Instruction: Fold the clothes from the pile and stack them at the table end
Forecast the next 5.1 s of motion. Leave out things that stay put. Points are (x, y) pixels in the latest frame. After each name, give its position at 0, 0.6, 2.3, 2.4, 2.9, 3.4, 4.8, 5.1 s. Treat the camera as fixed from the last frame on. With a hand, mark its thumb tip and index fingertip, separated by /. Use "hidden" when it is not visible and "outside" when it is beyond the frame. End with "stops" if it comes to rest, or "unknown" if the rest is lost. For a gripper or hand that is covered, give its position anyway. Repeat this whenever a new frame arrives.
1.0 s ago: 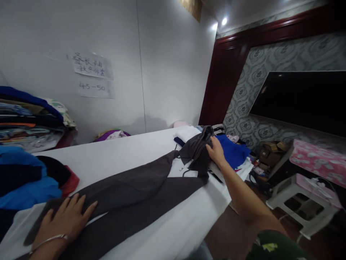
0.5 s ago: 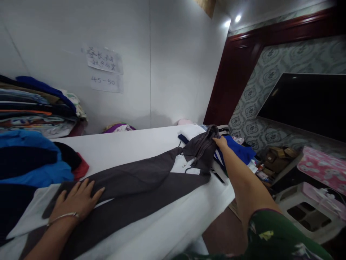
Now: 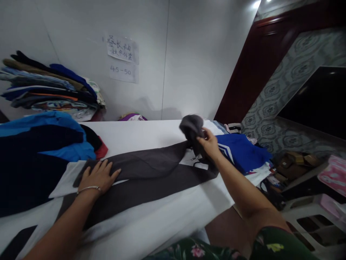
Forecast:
grey and white hoodie: (142, 179) (139, 183) (145, 173) (142, 175) (147, 179) (146, 180) (147, 180) (151, 176)
right hand: (198, 140)/(199, 131) (173, 167)/(173, 152) unknown

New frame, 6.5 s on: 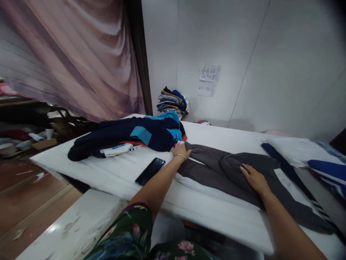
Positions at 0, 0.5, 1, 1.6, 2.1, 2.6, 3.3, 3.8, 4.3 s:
grey and white hoodie: (235, 175) (229, 176) (230, 177) (232, 175) (229, 174) (226, 171) (226, 165) (254, 168) (257, 180)
left hand: (192, 150)/(186, 145) (186, 152)/(178, 149) (185, 152)/(178, 150) (185, 151)/(179, 150) (181, 149)/(176, 150) (184, 147)/(181, 147) unknown
right hand: (242, 169)/(241, 164) (234, 173)/(234, 164) (232, 175)/(230, 164) (213, 168)/(214, 160) (213, 170)/(212, 160) (212, 170)/(209, 162) (219, 168)/(221, 158) unknown

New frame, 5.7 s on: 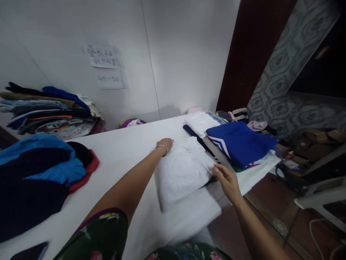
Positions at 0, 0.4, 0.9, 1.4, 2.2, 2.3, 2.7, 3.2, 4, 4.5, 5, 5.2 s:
left hand: (172, 140)/(172, 143) (180, 137)/(178, 140) (185, 138)/(179, 142) (184, 133)/(183, 135) (185, 139)/(185, 140) (185, 137)/(185, 139) (186, 138)/(185, 139) (181, 157)/(180, 149) (173, 156)/(170, 152) (176, 154)/(169, 149) (172, 153)/(169, 150) (173, 157)/(169, 151)
right hand: (215, 168)/(213, 166) (206, 178)/(205, 184) (207, 176)/(205, 182) (207, 175)/(210, 185) (210, 169)/(211, 179) (207, 169)/(209, 179) (208, 172)/(214, 182) (187, 161)/(186, 155) (183, 150)/(185, 143) (182, 148)/(184, 141) (182, 148)/(185, 141) (187, 151)/(189, 144)

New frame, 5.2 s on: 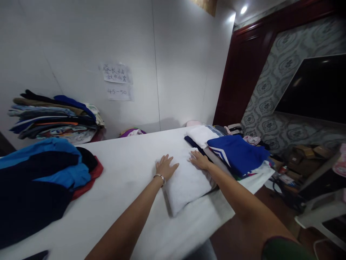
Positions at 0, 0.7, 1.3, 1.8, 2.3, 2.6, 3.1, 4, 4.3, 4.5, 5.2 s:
grey and white hoodie: (185, 181) (186, 177) (185, 175) (159, 188) (159, 190) (159, 192) (161, 192) (159, 194) (158, 195) (158, 195) (160, 196)
left hand: (178, 165)/(173, 160) (177, 175)/(166, 166) (177, 178)/(166, 171) (144, 185)/(140, 176) (146, 187)/(130, 179) (147, 191)/(133, 179) (147, 196)/(133, 180) (132, 230)/(133, 208) (122, 236)/(127, 222) (122, 237)/(127, 224) (146, 183)/(144, 172)
right hand: (191, 160)/(191, 154) (204, 166)/(201, 163) (208, 172)/(209, 167) (184, 195)/(187, 182) (154, 176)/(157, 162) (149, 169)/(152, 161) (152, 168)/(154, 162) stops

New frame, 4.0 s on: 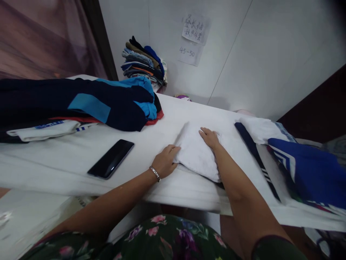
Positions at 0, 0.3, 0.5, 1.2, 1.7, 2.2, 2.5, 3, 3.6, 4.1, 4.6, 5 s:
grey and white hoodie: (197, 153) (196, 153) (196, 153) (197, 155) (201, 154) (205, 154) stops
left hand: (175, 162)/(180, 150) (168, 161)/(173, 156) (168, 162)/(173, 157) (196, 138)/(195, 129) (199, 139)/(195, 133) stops
right hand: (200, 131)/(200, 128) (201, 132)/(200, 129) (201, 132)/(200, 129) (200, 132)/(199, 129) (209, 132)/(210, 127) (224, 136)/(228, 137) (225, 137)/(227, 140) (226, 137)/(227, 141) (237, 155)/(233, 154) (226, 159)/(231, 152) (227, 183)/(232, 167) (233, 182)/(227, 169)

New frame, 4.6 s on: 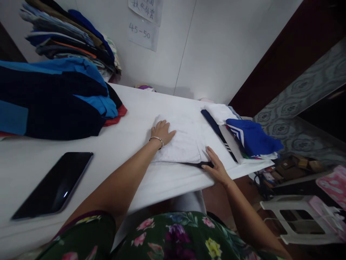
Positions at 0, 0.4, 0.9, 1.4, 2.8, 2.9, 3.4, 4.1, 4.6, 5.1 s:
grey and white hoodie: (181, 143) (181, 143) (181, 144) (178, 144) (173, 145) (173, 147) (177, 145) (176, 143) (177, 143) (170, 141)
left hand: (175, 131)/(170, 125) (174, 131)/(169, 124) (173, 132)/(169, 125) (173, 133)/(169, 126) (175, 119)/(170, 115) (178, 126)/(173, 121) (178, 128)/(174, 124) (164, 123)/(161, 121) (163, 130)/(152, 128) (156, 134)/(141, 129)
right hand: (204, 164)/(206, 149) (209, 161)/(203, 152) (207, 158)/(202, 147) (179, 128)/(182, 124) (181, 129)/(182, 125) (181, 129)/(181, 125) (188, 127)/(190, 122) (196, 141)/(198, 135) (204, 141)/(205, 139) (193, 136)/(196, 130)

